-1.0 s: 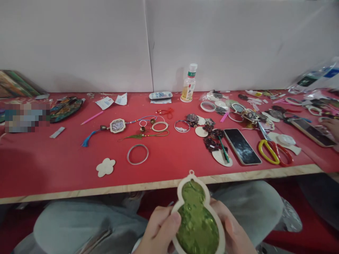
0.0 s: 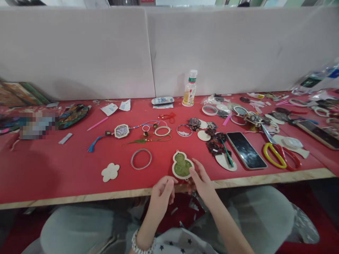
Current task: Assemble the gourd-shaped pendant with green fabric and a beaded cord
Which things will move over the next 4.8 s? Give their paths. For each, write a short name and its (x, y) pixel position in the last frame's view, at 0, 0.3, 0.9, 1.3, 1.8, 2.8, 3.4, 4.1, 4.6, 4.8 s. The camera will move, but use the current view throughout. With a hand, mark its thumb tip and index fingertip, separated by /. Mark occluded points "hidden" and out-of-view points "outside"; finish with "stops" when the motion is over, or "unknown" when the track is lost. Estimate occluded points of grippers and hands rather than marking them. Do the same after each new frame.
thin roll of double-sided tape: (141, 159) (141, 159) (157, 171) (171, 180) (171, 181) (165, 174) (167, 174) (171, 167) (172, 170) (172, 171)
left hand: (173, 179)/(176, 184) (155, 178)/(154, 167) (158, 178)/(157, 176) (171, 192)/(174, 184) (171, 198)/(175, 189) (172, 191)/(177, 187) (170, 183)/(176, 185) (173, 171)/(171, 177) (172, 171)/(168, 179) (172, 173)/(167, 181)
right hand: (190, 167)/(194, 158) (193, 170)/(197, 157) (192, 175)/(191, 164) (178, 184)/(176, 169) (179, 193)/(177, 169) (181, 187)/(178, 183) (179, 184)/(174, 181) (178, 169)/(178, 173) (174, 171)/(176, 173) (173, 171)/(176, 173)

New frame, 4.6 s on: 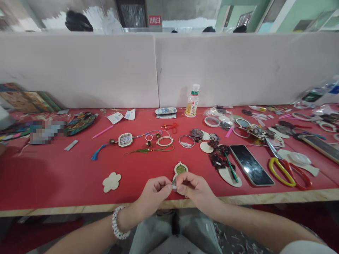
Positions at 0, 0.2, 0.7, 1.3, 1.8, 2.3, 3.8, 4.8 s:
thin roll of double-sided tape: (174, 184) (174, 185) (154, 176) (147, 165) stops
small piece of double-sided tape: (174, 188) (174, 189) (185, 185) (179, 169) (176, 150) (176, 153) stops
left hand: (175, 185)/(170, 193) (174, 187)/(169, 196) (160, 184)/(162, 190) (164, 166)/(165, 174) (176, 153)/(175, 148) (176, 157)/(177, 154) (174, 154)/(177, 154) (174, 154)/(177, 153)
right hand: (176, 185)/(178, 187) (175, 186)/(178, 188) (188, 186)/(189, 187) (181, 168)/(181, 167) (178, 151)/(178, 151) (177, 153)/(179, 153) (177, 153)/(177, 152) (177, 153)/(178, 155)

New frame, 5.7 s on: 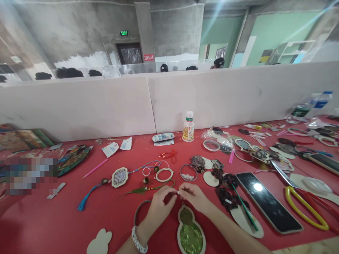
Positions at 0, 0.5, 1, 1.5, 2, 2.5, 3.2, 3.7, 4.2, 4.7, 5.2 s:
left hand: (175, 196)/(178, 194) (175, 195)/(178, 196) (174, 194)/(177, 196) (173, 194)/(176, 196) (170, 190)/(171, 194) (173, 195)/(175, 197) (173, 196)/(175, 199) (173, 196)/(176, 198) (174, 197)/(179, 195) (178, 200)/(180, 197) (178, 198)/(180, 199)

